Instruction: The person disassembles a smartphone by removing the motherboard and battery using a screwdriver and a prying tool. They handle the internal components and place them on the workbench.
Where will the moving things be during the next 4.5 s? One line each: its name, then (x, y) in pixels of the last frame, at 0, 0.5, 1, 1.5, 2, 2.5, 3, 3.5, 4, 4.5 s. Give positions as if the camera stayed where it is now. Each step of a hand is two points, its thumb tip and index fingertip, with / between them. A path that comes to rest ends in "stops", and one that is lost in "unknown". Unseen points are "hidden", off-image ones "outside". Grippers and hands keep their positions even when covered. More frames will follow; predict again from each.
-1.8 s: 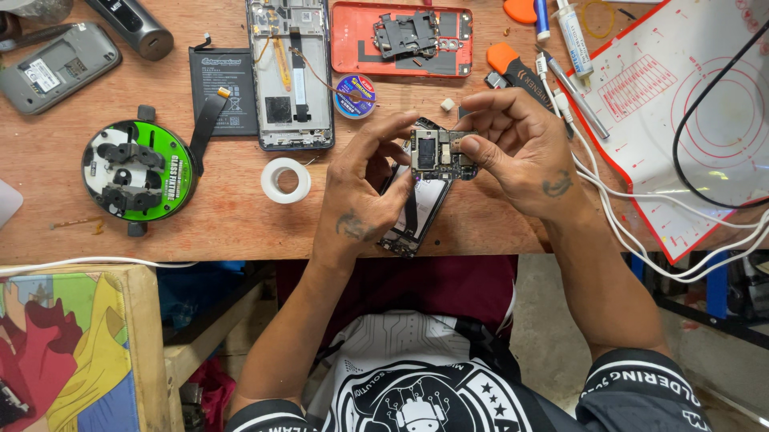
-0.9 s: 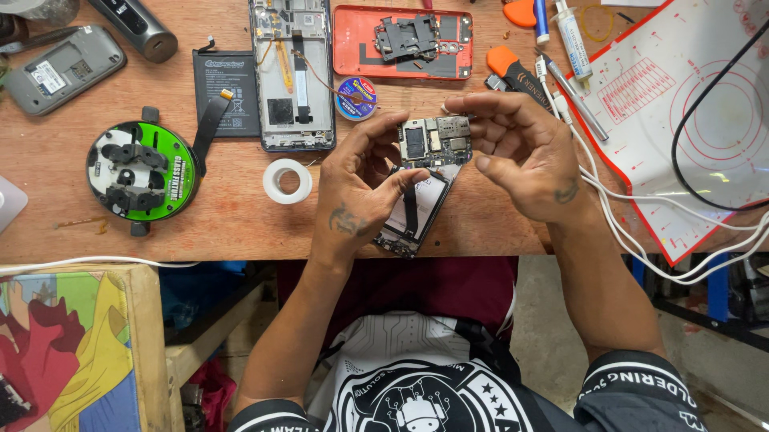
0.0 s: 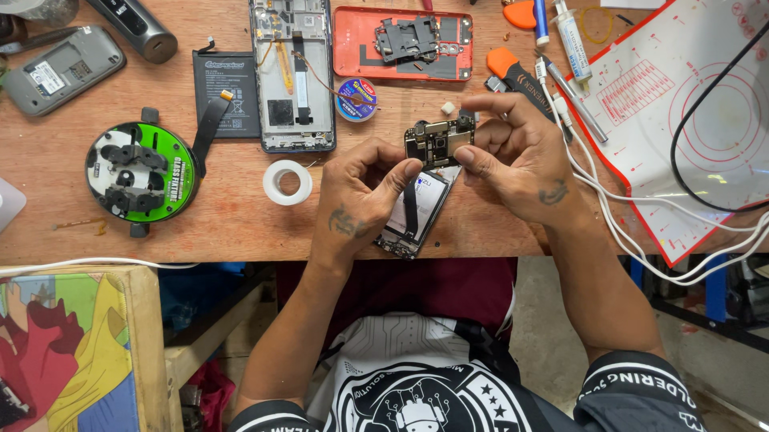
phone motherboard: (440, 142) (440, 141) (440, 141) (439, 139) (438, 140) (435, 139) (431, 147) (428, 146) (422, 144) (422, 148)
left hand: (419, 163)/(415, 164) (436, 183)/(413, 116) (435, 181)/(413, 118) (430, 178)/(411, 118) (427, 172)/(409, 113) (423, 170)/(410, 113) (420, 176)/(408, 120) (419, 180)/(410, 115) (409, 172)/(403, 118) (405, 174)/(405, 118)
right hand: (461, 155)/(468, 107) (463, 152)/(460, 107) (463, 152)/(461, 108) (457, 167)/(458, 103) (453, 176)/(456, 107) (450, 169)/(460, 108) (445, 176)/(454, 117) (442, 172)/(451, 114) (448, 174)/(460, 107) (445, 165)/(449, 122)

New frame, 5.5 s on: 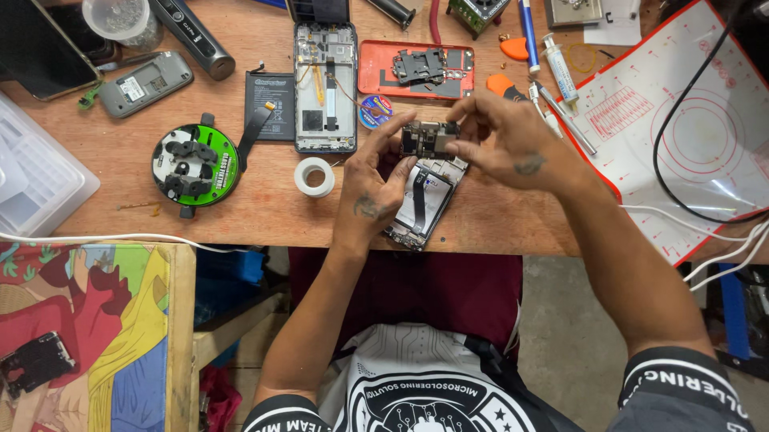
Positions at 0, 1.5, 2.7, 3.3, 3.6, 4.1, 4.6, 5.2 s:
phone motherboard: (430, 139) (445, 132) (467, 115) (496, 119) (497, 125) (463, 161) (464, 146) (464, 146)
opened smartphone frame with black ribbon cable: (425, 198) (425, 198) (425, 198) (430, 182) (425, 179) (415, 153) stops
silver phone battery: (423, 203) (423, 203) (423, 203) (420, 197) (414, 194) (413, 173) (419, 167) (420, 171)
left hand: (417, 161)/(414, 111) (430, 176)/(417, 121) (449, 225)/(415, 157) (433, 221)/(406, 155) (429, 215)/(399, 152) (452, 179)/(398, 134) (414, 165)/(412, 133) (409, 172)/(407, 139)
right hand: (446, 148)/(448, 121) (462, 141)/(452, 120) (483, 137)/(486, 120) (514, 128)/(511, 109) (517, 133)/(514, 116) (474, 161)/(467, 139) (444, 161)/(431, 122) (432, 169)/(442, 129)

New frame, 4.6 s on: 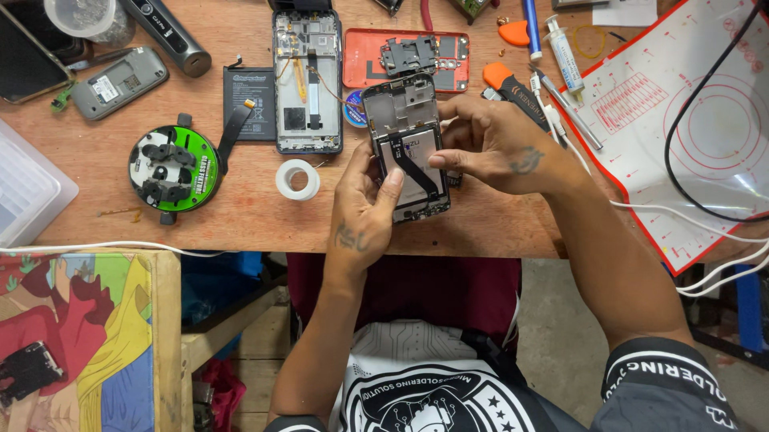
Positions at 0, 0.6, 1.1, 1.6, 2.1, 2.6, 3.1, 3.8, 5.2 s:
opened smartphone frame with black ribbon cable: (406, 149) (403, 153) (396, 153) (385, 155) (381, 156) (387, 156) (388, 159) (394, 155) (386, 153)
silver phone battery: (410, 167) (410, 171) (401, 170) (392, 173) stops
orange and black prying tool: (517, 94) (517, 94) (517, 94) (517, 94) (503, 77) (512, 88) (537, 74) (509, 178) (495, 175)
left hand: (401, 168)/(398, 133) (396, 175)/(394, 139) (386, 165)/(385, 132) (344, 161)/(398, 145) (360, 164)/(402, 140) (355, 162)/(407, 142) (359, 162)/(407, 139) (361, 162)/(410, 139) (355, 164)/(403, 138)
right hand: (434, 163)/(420, 120) (420, 172)/(430, 129) (425, 208)/(424, 128) (414, 210)/(406, 138) (501, 88)/(508, 68) (512, 104)/(531, 81) (532, 78)/(560, 66) (495, 181)/(523, 166) (491, 176)/(509, 174)

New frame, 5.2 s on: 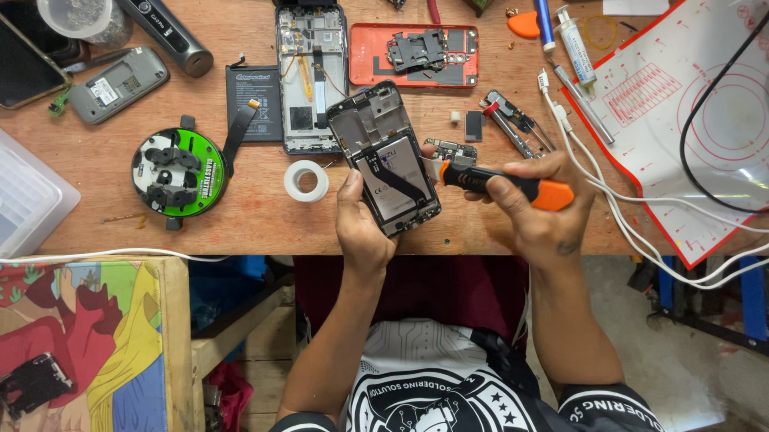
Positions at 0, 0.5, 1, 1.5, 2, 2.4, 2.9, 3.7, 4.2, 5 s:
opened smartphone frame with black ribbon cable: (384, 158) (385, 160) (388, 164) (396, 164) (397, 164) (397, 159) (395, 161) (398, 156) (403, 160) (389, 157)
silver phone battery: (393, 178) (394, 181) (394, 187) (403, 186) (401, 181) (401, 175) (399, 179) (406, 178) (410, 186) (398, 183)
orange and black prying tool: (500, 184) (499, 180) (492, 185) (489, 189) (485, 191) (486, 189) (472, 192) (475, 182) (473, 183) (547, 94)
left hand: (353, 169)/(401, 141) (348, 172)/(384, 158) (354, 171)/(405, 152) (413, 178)/(432, 181) (449, 195)/(442, 182) (450, 191)/(441, 179) (442, 191)/(442, 175) (441, 205)/(436, 189) (363, 161)/(424, 152) (348, 166)/(419, 155)
right hand: (493, 179)/(511, 176) (503, 176)/(512, 165) (502, 174)/(511, 159) (474, 201)/(486, 167) (470, 198)/(469, 171) (470, 195)/(478, 159) (460, 200)/(471, 173) (465, 191)/(473, 163) (464, 192)/(473, 162) (548, 98)/(552, 70)

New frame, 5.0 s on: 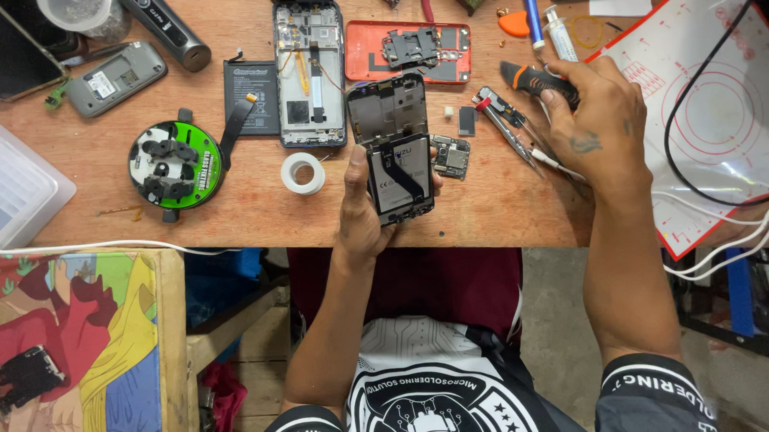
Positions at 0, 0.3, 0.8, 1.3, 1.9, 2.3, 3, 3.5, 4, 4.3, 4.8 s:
opened smartphone frame with black ribbon cable: (392, 149) (396, 149) (402, 152) (399, 152) (385, 152) (394, 159) (376, 173) (376, 187) (380, 180) stops
silver phone battery: (400, 174) (403, 174) (408, 178) (414, 183) (456, 127) (501, 121) (483, 121) (464, 126) (468, 126) (465, 128) (460, 128)
left hand: (352, 157)/(421, 147) (354, 153)/(423, 151) (359, 150)/(428, 150) (358, 152)/(418, 147) (339, 151)/(411, 142) (352, 153)/(417, 140) (375, 175)/(374, 190) (377, 187)/(367, 167) (381, 201)/(352, 159) (380, 209)/(355, 172) (437, 177)/(430, 181)
right hand: (547, 95)/(551, 67) (486, 116)/(490, 93) (423, 166)/(435, 140) (429, 174)/(445, 152) (485, 108)/(489, 82) (516, 80)/(507, 55) (511, 85)/(444, 82) (486, 104)/(441, 92) (457, 144)/(447, 100) (461, 132)/(446, 109) (459, 126)/(446, 101)

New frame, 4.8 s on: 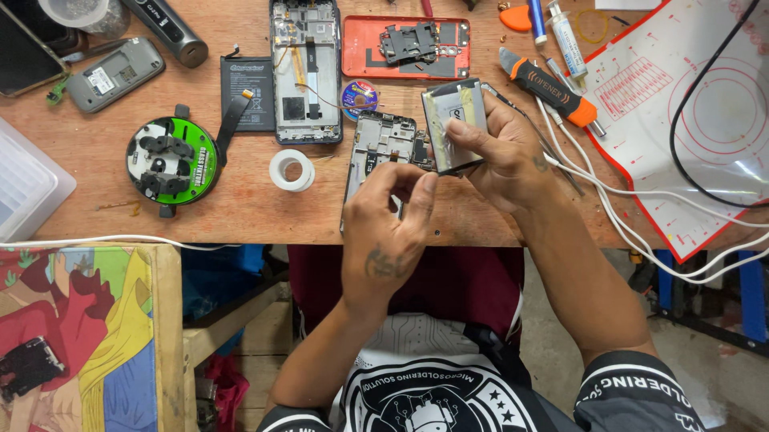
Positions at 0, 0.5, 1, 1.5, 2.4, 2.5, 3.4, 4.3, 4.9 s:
phone motherboard: (423, 150) (423, 150) (423, 150) (423, 150) (423, 150) (423, 150) (423, 150) (423, 150) (444, 160)
silver phone battery: (457, 126) (448, 132) (434, 161) (480, 106) (535, 86) stops
left hand: (432, 175)/(425, 179) (439, 168)/(425, 197) (421, 148)/(411, 163) (366, 185)/(363, 171) (343, 213)/(343, 171) (344, 217)/(343, 170) (352, 222)/(341, 187) (384, 250)/(366, 223) (385, 244)/(363, 217)
right hand: (455, 124)/(443, 99) (441, 139)/(439, 113) (441, 149)/(419, 143) (485, 111)/(483, 86) (545, 88)/(569, 61) (540, 92)/(562, 67) (536, 100)/(558, 79) (452, 185)/(460, 135) (460, 179)/(467, 134)

